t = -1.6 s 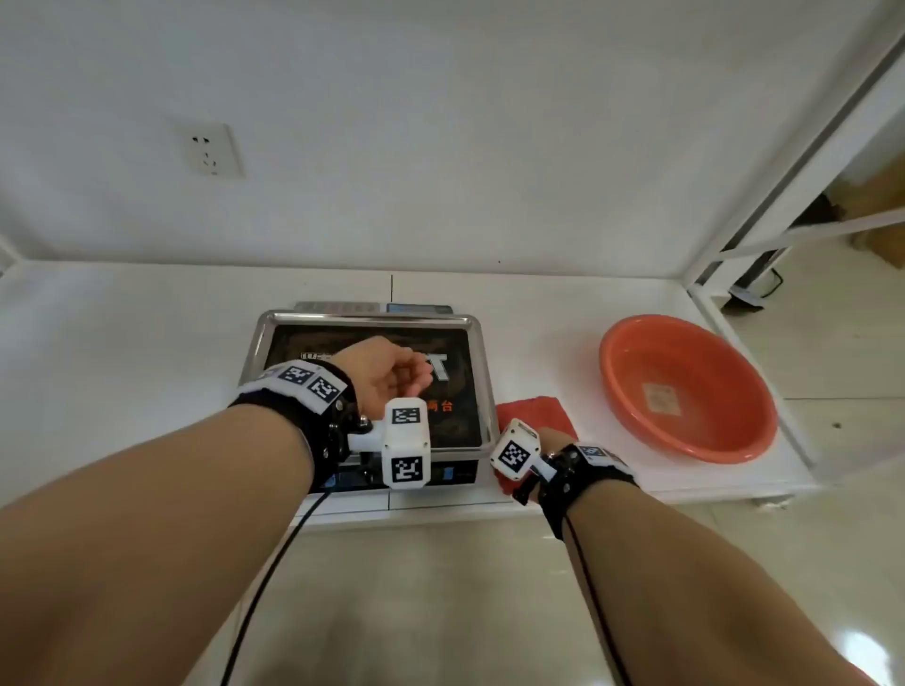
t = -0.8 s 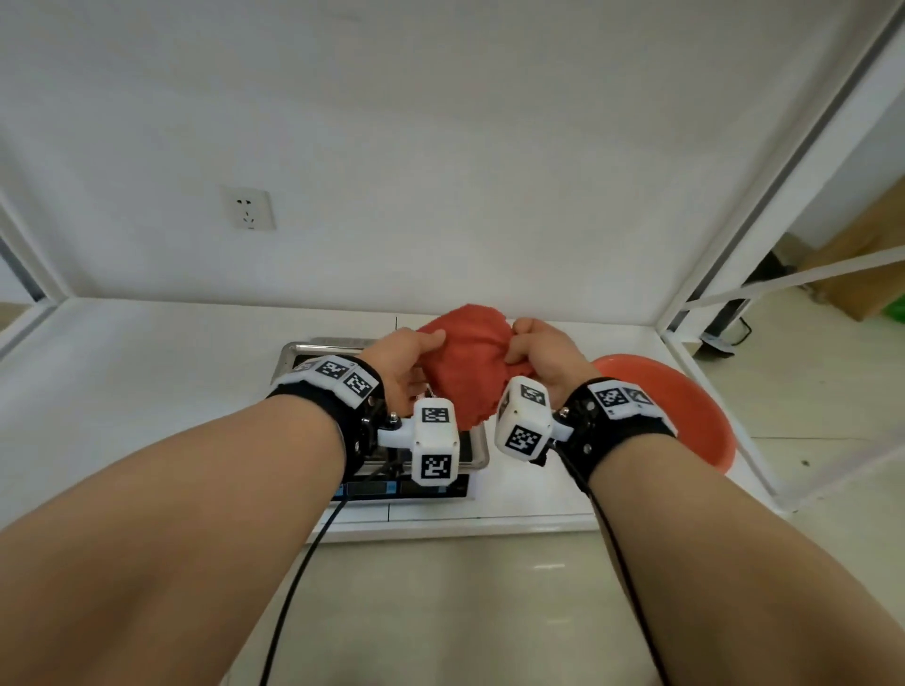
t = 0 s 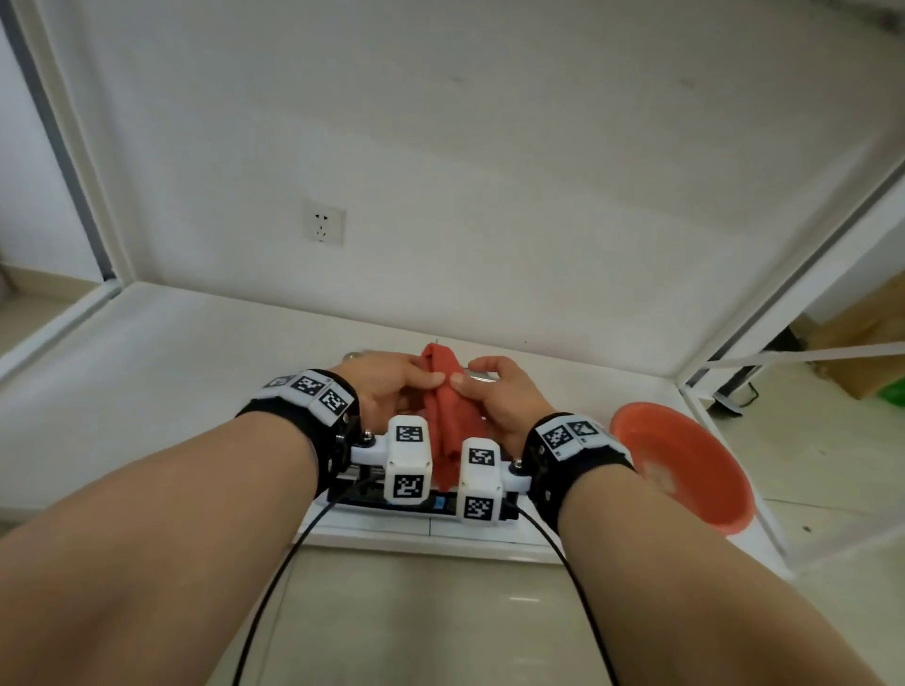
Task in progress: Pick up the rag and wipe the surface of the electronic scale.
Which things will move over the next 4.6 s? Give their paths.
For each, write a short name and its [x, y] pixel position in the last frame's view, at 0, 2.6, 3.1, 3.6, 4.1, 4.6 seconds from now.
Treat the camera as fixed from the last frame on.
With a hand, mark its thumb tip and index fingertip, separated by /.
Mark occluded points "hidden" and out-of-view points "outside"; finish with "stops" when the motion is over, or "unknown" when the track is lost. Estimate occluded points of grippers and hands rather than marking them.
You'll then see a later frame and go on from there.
red rag: [447, 410] [469, 386] [457, 382] [445, 377] [426, 373] [418, 374]
right hand: [442, 378]/[461, 368] [465, 384]/[461, 387] [456, 383]/[446, 385] [440, 374]/[436, 376] [429, 373]/[422, 376] [419, 375]/[406, 373]

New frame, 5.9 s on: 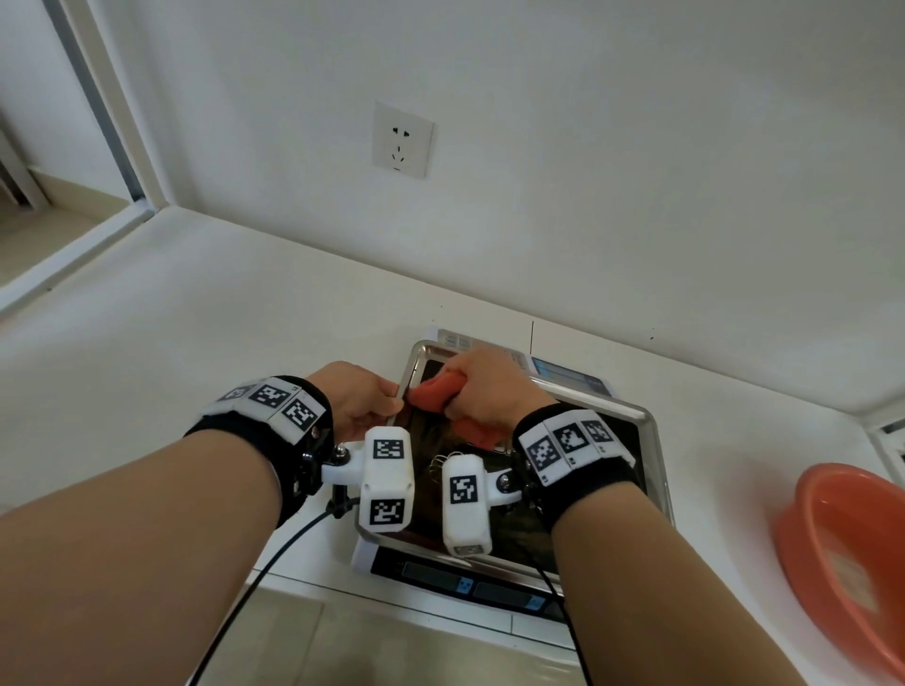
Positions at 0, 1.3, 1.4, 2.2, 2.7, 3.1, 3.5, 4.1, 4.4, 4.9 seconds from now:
red rag: [447, 403] [484, 391] [482, 391] [446, 391] [462, 380] [507, 396] [506, 409] [472, 423] [482, 400] [457, 400]
right hand: [454, 409]/[436, 396] [466, 392]/[464, 370] [465, 397]/[462, 367] [446, 388]/[419, 383] [459, 372]/[438, 370] [488, 380]/[477, 383] [491, 393]/[484, 403] [445, 405]/[442, 405] [467, 381]/[456, 382] [446, 396]/[428, 392]

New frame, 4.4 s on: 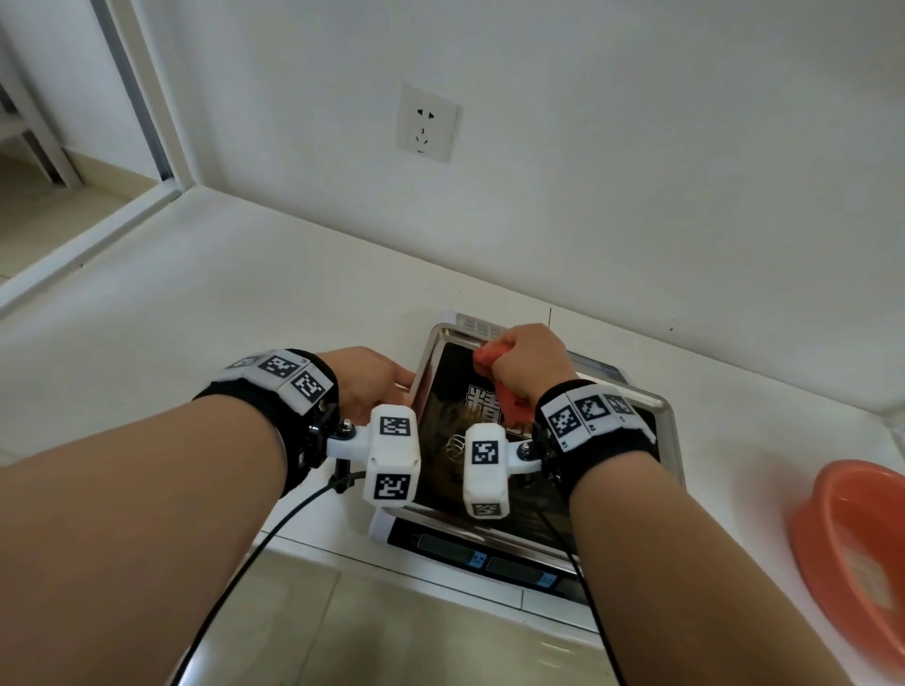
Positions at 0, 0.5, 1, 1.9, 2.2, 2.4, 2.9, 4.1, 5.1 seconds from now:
red rag: [499, 382] [475, 380] [516, 376] [514, 378] [493, 396] [489, 419] [487, 425] [457, 428] [475, 413]
left hand: [408, 387]/[418, 386] [407, 389]/[417, 382] [408, 388]/[411, 353] [429, 393]/[450, 352] [422, 392]/[449, 354] [414, 390]/[452, 354] [413, 402]/[438, 372] [408, 419]/[425, 388] [407, 415]/[420, 386]
right hand: [485, 362]/[474, 364] [464, 376]/[447, 371] [509, 380]/[486, 367] [498, 393]/[511, 376] [473, 378]/[481, 387] [478, 415]/[471, 410] [487, 420]/[463, 421] [454, 419]/[421, 430] [479, 401]/[441, 410]

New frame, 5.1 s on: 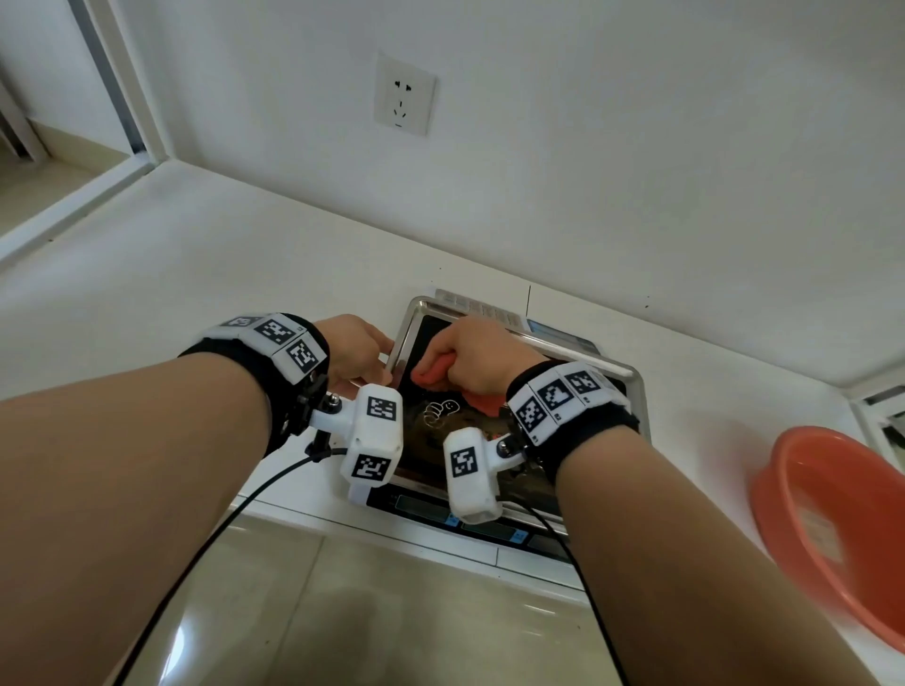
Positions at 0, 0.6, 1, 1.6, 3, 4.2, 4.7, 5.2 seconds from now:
red rag: [451, 380] [487, 365] [514, 366] [490, 357] [480, 370] [465, 395] [446, 408] [445, 393]
left hand: [385, 382]/[399, 356] [386, 380]/[402, 362] [387, 382]/[401, 356] [385, 381]/[402, 359] [386, 383]/[405, 366] [375, 407]/[385, 387] [371, 415]/[388, 393] [367, 406]/[380, 392]
right hand: [455, 369]/[418, 377] [487, 357]/[459, 357] [505, 364]/[488, 363] [484, 343]/[480, 339] [473, 366]/[463, 361] [452, 393]/[451, 391] [435, 399]/[422, 408] [422, 395]/[415, 390]

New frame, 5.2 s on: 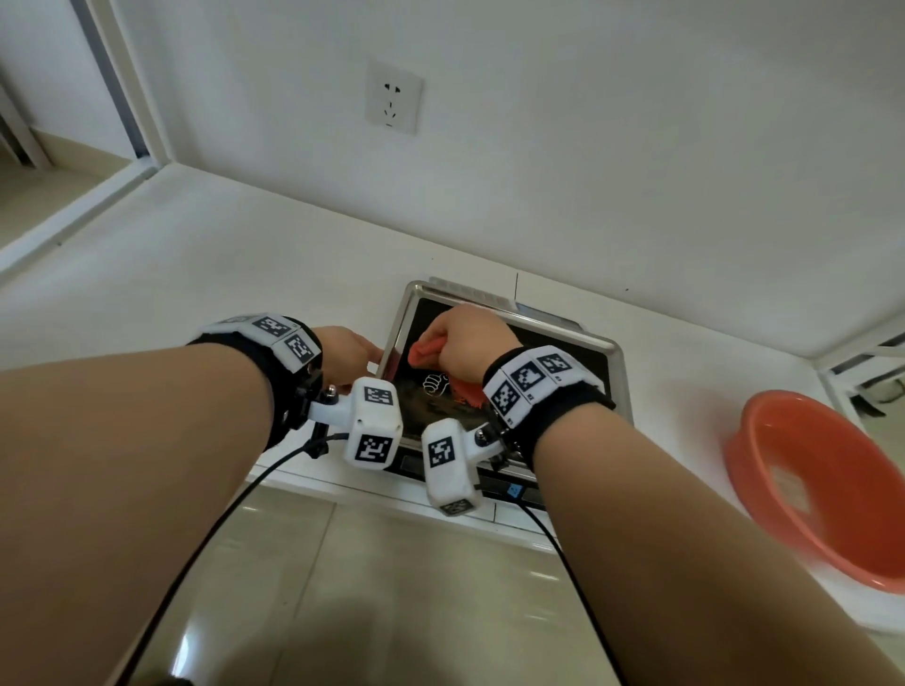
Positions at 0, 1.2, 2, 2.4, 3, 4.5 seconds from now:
red rag: [441, 364] [445, 375] [445, 379] [483, 397] [445, 362] [434, 374]
right hand: [421, 366]/[415, 363] [427, 377]/[424, 372] [431, 381]/[419, 372] [468, 401]/[476, 401] [425, 361]/[435, 344] [404, 366]/[418, 357]

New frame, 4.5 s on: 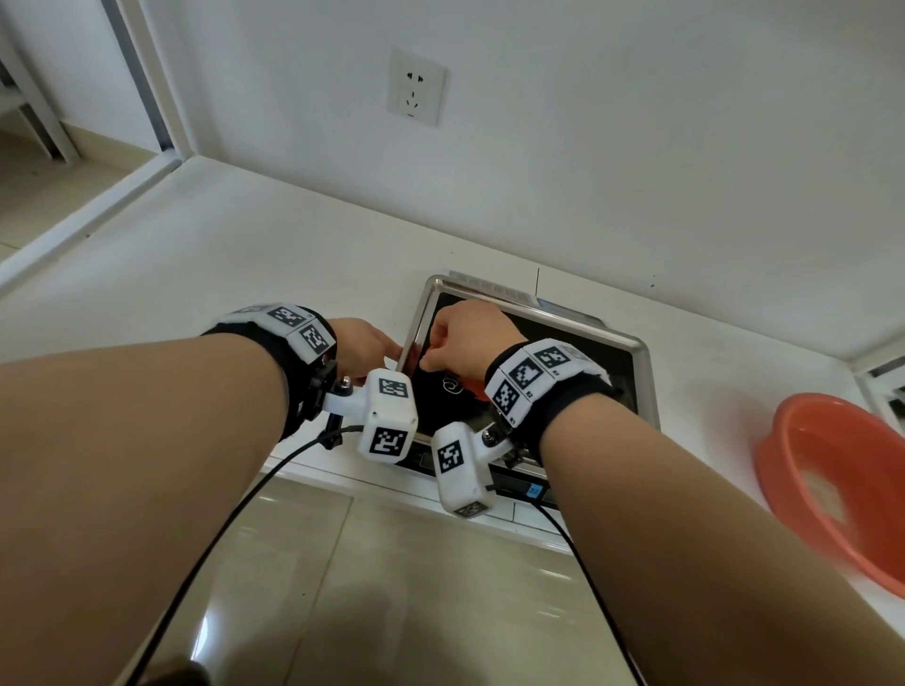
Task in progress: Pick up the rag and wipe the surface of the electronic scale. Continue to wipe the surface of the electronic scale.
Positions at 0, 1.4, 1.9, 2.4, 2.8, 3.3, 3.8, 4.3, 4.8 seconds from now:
red rag: [455, 371] hidden [439, 407] [539, 422] [523, 373] [512, 349] [525, 349] [517, 335] [526, 320]

